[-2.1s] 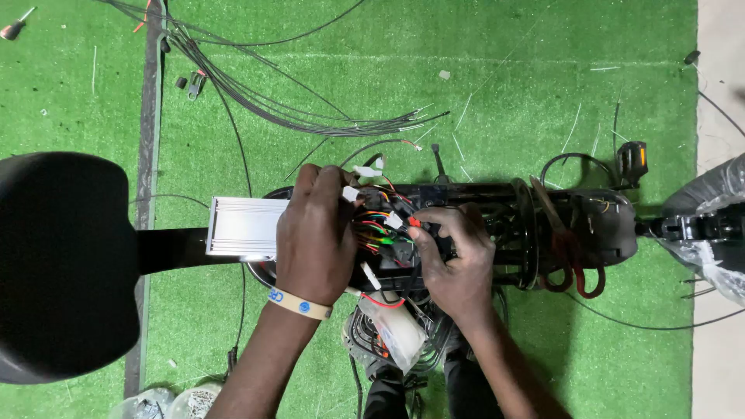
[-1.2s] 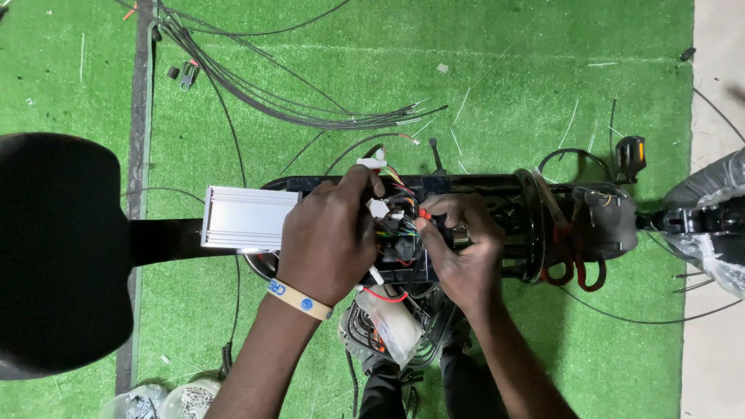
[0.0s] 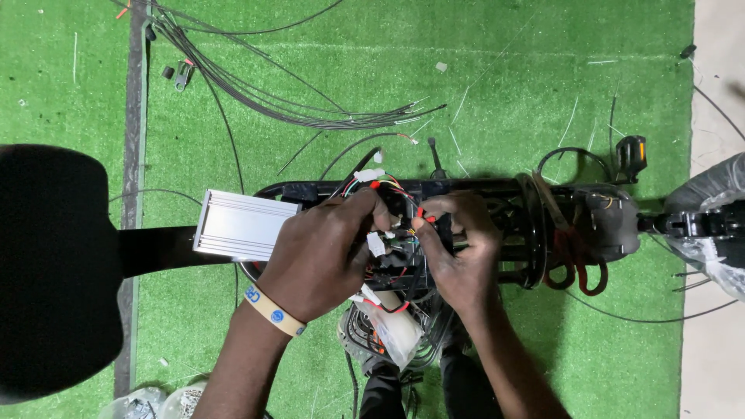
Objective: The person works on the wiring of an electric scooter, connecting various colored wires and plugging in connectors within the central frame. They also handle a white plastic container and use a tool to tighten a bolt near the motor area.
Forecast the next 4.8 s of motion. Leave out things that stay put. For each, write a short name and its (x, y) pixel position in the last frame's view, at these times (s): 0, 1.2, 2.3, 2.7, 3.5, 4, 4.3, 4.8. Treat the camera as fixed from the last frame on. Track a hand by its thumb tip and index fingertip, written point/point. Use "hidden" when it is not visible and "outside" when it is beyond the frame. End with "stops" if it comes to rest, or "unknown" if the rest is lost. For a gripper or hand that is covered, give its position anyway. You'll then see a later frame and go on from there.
left hand: (365, 249)/(381, 222) (379, 226)/(390, 205) (374, 220)/(373, 198) (379, 216)/(374, 190) (383, 213)/(375, 194) (389, 212)/(373, 194) stops
right hand: (418, 216)/(423, 207) (426, 210)/(417, 203) (416, 214)/(415, 201) (419, 217)/(422, 209) (422, 218)/(416, 210) (419, 219)/(412, 214) (420, 215)/(413, 208) (417, 216)/(407, 207)

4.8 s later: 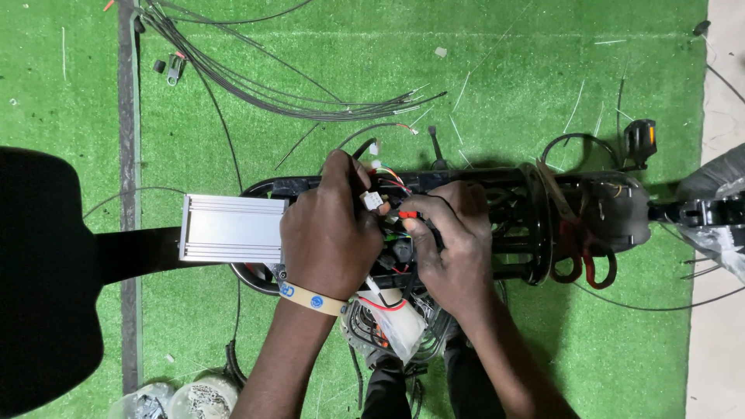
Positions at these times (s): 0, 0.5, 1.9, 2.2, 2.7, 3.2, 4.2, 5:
bundle of colored wires with connectors: (383, 209) (384, 210) (388, 211) (386, 209) (388, 211) (374, 216) (384, 226) (387, 224)
left hand: (380, 207)/(361, 186) (382, 206)/(364, 187) (384, 221)/(371, 195) (385, 209)/(369, 189) (389, 213)/(372, 188) (369, 215)/(373, 188) (378, 220)/(395, 220) (397, 214)/(391, 220)
right hand: (411, 213)/(400, 204) (414, 213)/(399, 206) (409, 213)/(397, 207) (413, 213)/(412, 201) (411, 214)/(407, 210) (411, 220)/(401, 216) (413, 221)/(409, 223) (409, 220)/(399, 221)

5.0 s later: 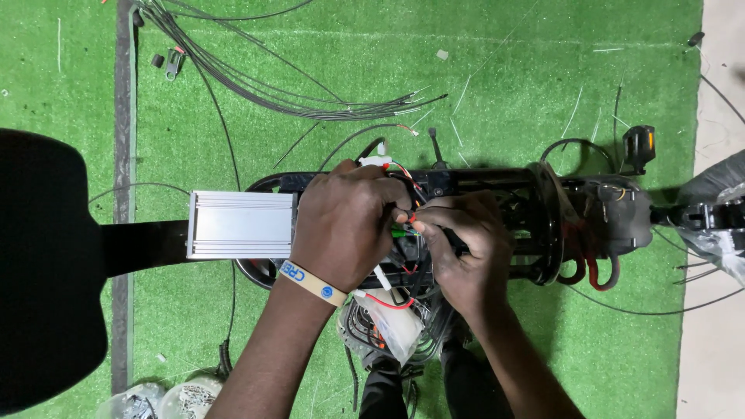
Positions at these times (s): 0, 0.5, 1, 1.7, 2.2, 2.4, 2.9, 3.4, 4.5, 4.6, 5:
left hand: (408, 211)/(401, 217) (406, 221)/(408, 215) (402, 211)/(405, 205) (399, 221)/(396, 215) (385, 227)/(411, 208) (378, 229)/(406, 196) (393, 225)/(404, 215) (394, 227)/(404, 220) (406, 217)/(416, 217) (402, 219)/(416, 217) (403, 216)/(420, 212)
right hand: (420, 217)/(410, 218) (417, 220)/(421, 213) (418, 215)/(432, 206) (435, 222)/(442, 203) (434, 217)/(436, 212) (429, 219)/(432, 213) (437, 220)/(464, 209) (424, 222)/(443, 222) (432, 221)/(427, 218) (432, 219)/(431, 217) (429, 222)/(422, 224)

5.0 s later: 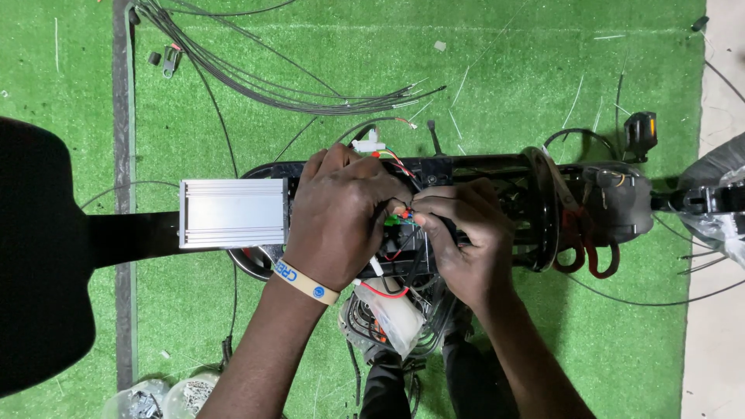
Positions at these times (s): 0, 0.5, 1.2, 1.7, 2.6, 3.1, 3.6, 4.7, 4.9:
bundle of colored wires with connectors: (395, 216) (396, 216) (395, 216) (405, 214) (398, 210) (407, 220) (407, 202) (361, 204) (359, 207)
left hand: (393, 204)/(411, 199) (396, 207)/(414, 202) (386, 205)/(409, 206) (387, 211)/(413, 215) (372, 210)/(375, 141) (387, 227)/(395, 204) (402, 215)/(396, 192) (421, 282)/(411, 272) (394, 286)/(419, 256)
right hand: (420, 210)/(413, 211) (427, 209)/(416, 215) (428, 209)/(417, 219) (434, 211)/(445, 228) (469, 198)/(465, 192) (466, 210)/(455, 186) (482, 187)/(464, 184) (422, 273)/(430, 259) (458, 250)/(457, 275)

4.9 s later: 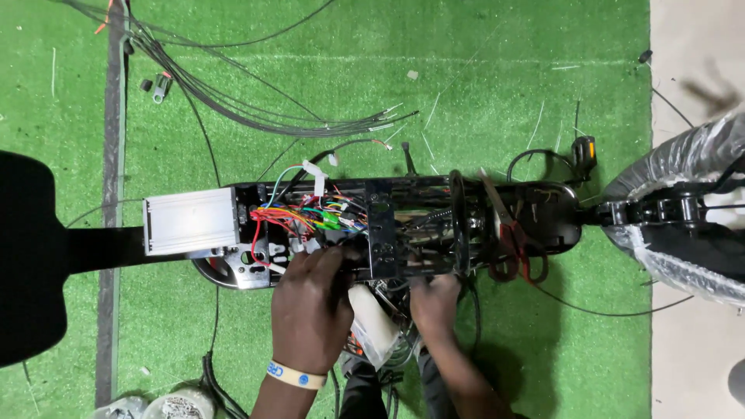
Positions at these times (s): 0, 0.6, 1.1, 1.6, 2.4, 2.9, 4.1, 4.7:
left hand: (337, 286)/(357, 260) (335, 302)/(356, 261) (341, 298)/(357, 262) (347, 294)/(355, 266) (350, 257)/(334, 226) (357, 255)/(352, 234) (371, 246)/(366, 231) (324, 265)/(299, 233)
right hand: (410, 258)/(412, 283) (411, 259)/(411, 236) (416, 268)/(413, 234) (439, 224)/(424, 212) (447, 228)/(465, 185) (396, 209)/(403, 209) (428, 214)/(411, 211) (476, 175)/(425, 200)

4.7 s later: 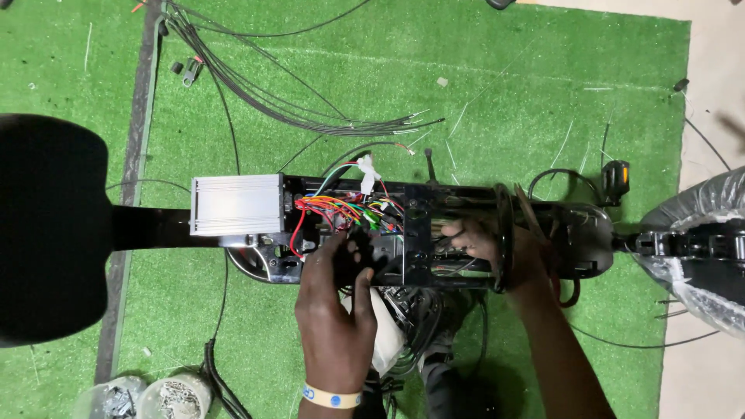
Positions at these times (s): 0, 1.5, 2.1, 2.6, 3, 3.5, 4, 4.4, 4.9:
bundle of colored wires with connectors: (343, 212) (332, 220) (337, 218) (329, 235) (331, 233) (329, 229) (334, 226) (334, 224) (340, 214)
left hand: (362, 271)/(340, 236) (309, 275)/(302, 260) (327, 247)/(333, 249) (320, 248)/(319, 285) (332, 239)/(327, 271) (287, 253)/(284, 249) (339, 266)/(321, 250) (340, 277)/(337, 255) (342, 257)/(346, 241)
right hand: (514, 191)/(455, 212) (356, 262)/(362, 267) (389, 240)/(382, 225) (370, 225)/(370, 223) (419, 230)/(423, 228) (398, 214)/(394, 205) (405, 232)/(392, 239) (387, 246)/(376, 249) (399, 241)/(385, 238)

